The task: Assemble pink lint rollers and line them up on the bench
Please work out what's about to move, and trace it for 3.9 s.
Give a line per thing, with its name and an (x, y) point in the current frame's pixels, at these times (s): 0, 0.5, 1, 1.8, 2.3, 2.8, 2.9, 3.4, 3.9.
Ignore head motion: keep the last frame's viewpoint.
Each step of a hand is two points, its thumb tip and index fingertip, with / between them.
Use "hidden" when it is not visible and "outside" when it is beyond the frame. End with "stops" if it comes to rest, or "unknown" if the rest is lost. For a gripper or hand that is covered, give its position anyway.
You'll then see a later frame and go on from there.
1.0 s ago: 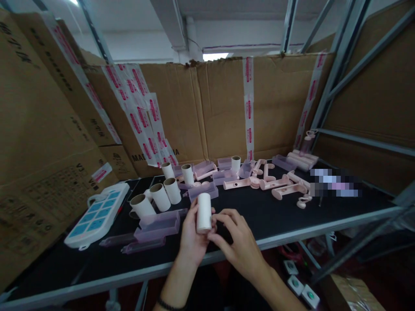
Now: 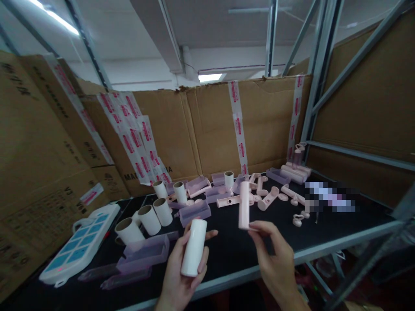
white lint roll: (194, 247) (189, 269) (189, 247) (194, 244) (203, 252) (207, 253) (208, 253) (210, 257) (196, 246)
pink roller frame: (244, 205) (198, 245) (207, 240) (205, 235) (212, 247) (215, 248) (215, 250) (216, 252) (199, 233)
left hand: (193, 232)/(200, 223) (183, 241)/(188, 227) (184, 236)/(182, 229) (189, 236)/(187, 225) (202, 242)/(198, 227) (208, 242)/(206, 226) (210, 243)/(207, 226) (213, 250)/(207, 221) (192, 238)/(181, 231)
right hand: (253, 232)/(250, 227) (199, 259)/(205, 249) (208, 240)/(207, 259) (203, 237)/(205, 251) (210, 225)/(207, 231) (215, 223)/(215, 226) (215, 223)/(215, 225) (216, 227)/(214, 230) (212, 239)/(212, 226)

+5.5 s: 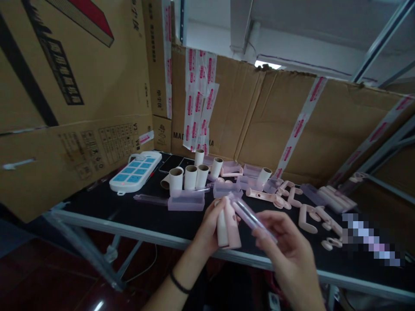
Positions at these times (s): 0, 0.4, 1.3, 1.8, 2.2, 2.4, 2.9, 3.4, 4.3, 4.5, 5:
white lint roll: (222, 228) (227, 226) (229, 226) (232, 228) (241, 227) (264, 236) (236, 216) (240, 237) (251, 226) (251, 227) (249, 230)
pink roller frame: (232, 224) (238, 226) (240, 226) (243, 228) (250, 223) (262, 224) (234, 201) (241, 223) (253, 218) (254, 219) (252, 223)
translucent purple handle: (252, 220) (267, 228) (267, 225) (267, 227) (271, 217) (274, 199) (215, 190) (231, 194) (243, 211) (245, 209) (245, 207)
pink heart-loop handle cap: (331, 244) (331, 244) (331, 244) (331, 244) (331, 244) (331, 244) (331, 244) (331, 244) (330, 242) (336, 223) (261, 194)
left hand: (225, 199)/(228, 203) (236, 202)/(233, 201) (241, 204)/(235, 201) (243, 209)/(235, 202) (248, 209)/(238, 202) (260, 227)/(255, 215) (231, 197)/(228, 198) (241, 207)/(240, 216) (252, 217)/(246, 209) stops
right hand: (257, 229)/(256, 220) (275, 224)/(273, 222) (276, 222)/(272, 222) (275, 220)/(273, 230) (280, 210)/(277, 219) (264, 200)/(272, 208) (263, 193)/(259, 193) (281, 202)/(280, 196) (326, 239)/(326, 239) (332, 228)/(328, 226) (262, 184)/(256, 189)

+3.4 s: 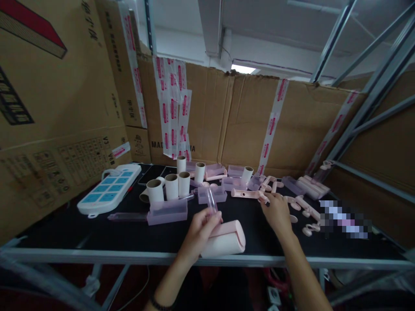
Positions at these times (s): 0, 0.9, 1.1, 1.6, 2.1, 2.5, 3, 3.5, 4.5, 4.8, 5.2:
white lint roll: (222, 244) (233, 230) (234, 231) (232, 235) (231, 232) (231, 231) (235, 225) (237, 223) (234, 226) stops
pink roller frame: (222, 229) (234, 222) (236, 223) (234, 227) (233, 224) (233, 222) (238, 216) (240, 215) (238, 218) stops
translucent purple handle: (211, 201) (225, 216) (227, 214) (226, 212) (226, 209) (227, 205) (230, 196) stops
pink heart-loop handle cap: (311, 229) (310, 231) (308, 214) (233, 199) (232, 197) (235, 194) (246, 179) (252, 179) (249, 176) (245, 175) (243, 177)
left hand: (222, 213)/(222, 222) (233, 221)/(228, 213) (232, 218)/(228, 218) (232, 218)/(229, 216) (231, 215)/(230, 211) (231, 212)/(230, 212) (235, 203)/(233, 206) (238, 201)/(237, 208) (236, 201)/(234, 204) stops
right hand: (265, 200)/(264, 194) (306, 229)/(307, 229) (305, 219)/(303, 218) (236, 188)/(232, 193) (231, 191)/(228, 197) (230, 187)/(227, 194) (241, 179)/(230, 189) (248, 178)/(238, 190) (248, 176)/(239, 186) (243, 176)/(236, 186) (242, 177)/(236, 187)

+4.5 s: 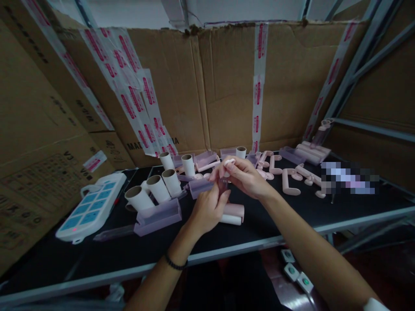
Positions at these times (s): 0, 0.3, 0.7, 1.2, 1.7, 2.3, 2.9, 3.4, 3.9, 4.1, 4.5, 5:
white lint roll: (230, 219) (229, 219) (229, 219) (229, 221) (230, 221) (230, 220) (230, 221) (192, 200) (188, 204) (191, 206) (190, 205) (193, 203)
pink roller frame: (232, 210) (232, 209) (231, 209) (232, 211) (232, 211) (232, 211) (233, 211) (197, 190) (197, 192) (199, 194) stops
translucent purple handle: (223, 184) (222, 185) (222, 185) (223, 188) (223, 188) (223, 189) (223, 190) (223, 185) (233, 194) (235, 196) stops
pink heart-loop handle cap: (228, 166) (224, 166) (222, 168) (221, 171) (222, 170) (220, 172) (222, 174) (240, 174) (252, 187) (255, 191) stops
left hand: (227, 192)/(226, 196) (226, 192)/(225, 196) (226, 194)/(225, 197) (227, 195)/(226, 195) (227, 194)/(226, 195) (227, 194)/(226, 192) (227, 195)/(228, 192) (238, 186)/(232, 181) (247, 201)/(235, 195) (249, 203)/(238, 195) stops
right hand: (229, 165)/(223, 178) (224, 165)/(220, 179) (223, 167)/(219, 180) (222, 169)/(219, 182) (223, 169)/(220, 183) (220, 170)/(219, 183) (225, 172)/(220, 187) (235, 177)/(229, 172) (252, 191)/(263, 204) (254, 191)/(263, 203) (255, 194)/(263, 203) (261, 193)/(264, 203)

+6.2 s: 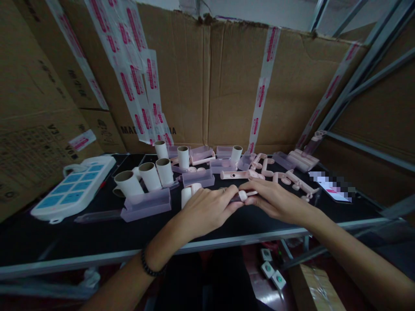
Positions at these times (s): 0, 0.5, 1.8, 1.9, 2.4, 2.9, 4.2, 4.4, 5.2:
white lint roll: (186, 197) (186, 203) (188, 201) (191, 199) (240, 213) (232, 211) (212, 202) (211, 205) (279, 156)
pink roller frame: (196, 188) (195, 194) (198, 191) (200, 190) (244, 203) (234, 202) (214, 191) (213, 194) (286, 149)
translucent purple handle: (230, 198) (231, 206) (239, 198) (241, 194) (236, 179) (227, 193) (210, 167) (212, 172) (310, 134)
pink heart-loop handle cap: (247, 195) (248, 204) (263, 194) (266, 189) (252, 160) (234, 173) (211, 142) (214, 150) (340, 116)
translucent purple roller cover: (198, 179) (198, 179) (198, 179) (198, 179) (198, 179) (198, 179) (210, 211) (210, 211) (274, 160)
left hand: (240, 205)/(235, 197) (241, 212)/(234, 205) (246, 202)/(237, 196) (245, 199)/(236, 193) (230, 183)/(231, 169) (228, 199)/(224, 193) (215, 175)/(216, 177) (216, 180)/(217, 182) (192, 194)/(195, 190)
right hand: (247, 201)/(241, 196) (249, 206)/(242, 207) (244, 192)/(256, 212) (243, 186)/(257, 209) (234, 162)/(233, 165) (243, 168)/(239, 167) (227, 186)/(220, 181) (224, 190)/(219, 186) (277, 159)/(283, 153)

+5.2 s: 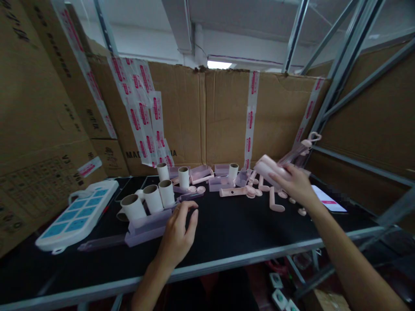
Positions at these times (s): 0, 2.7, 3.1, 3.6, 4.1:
white lint roll: (270, 174) (281, 180) stops
pink roller frame: (275, 168) (284, 175) stops
translucent purple handle: (292, 155) (291, 163) stops
pink heart-loop handle cap: (311, 140) (294, 154) stops
translucent purple roller cover: (267, 177) (279, 182) stops
white lint roll: (167, 194) (167, 194) (167, 193) (199, 189) (216, 214)
round pink roll end plug: (258, 193) (258, 193) (258, 193) (254, 213) (236, 255)
left hand: (196, 214)/(198, 209) (169, 190)/(158, 182) (173, 186)/(163, 184) (204, 189)/(194, 181) (221, 213)/(213, 206)
right hand: (270, 175)/(276, 169) (289, 170)/(291, 167) (265, 196)/(263, 190) (253, 218)/(250, 214) (246, 257)/(235, 252)

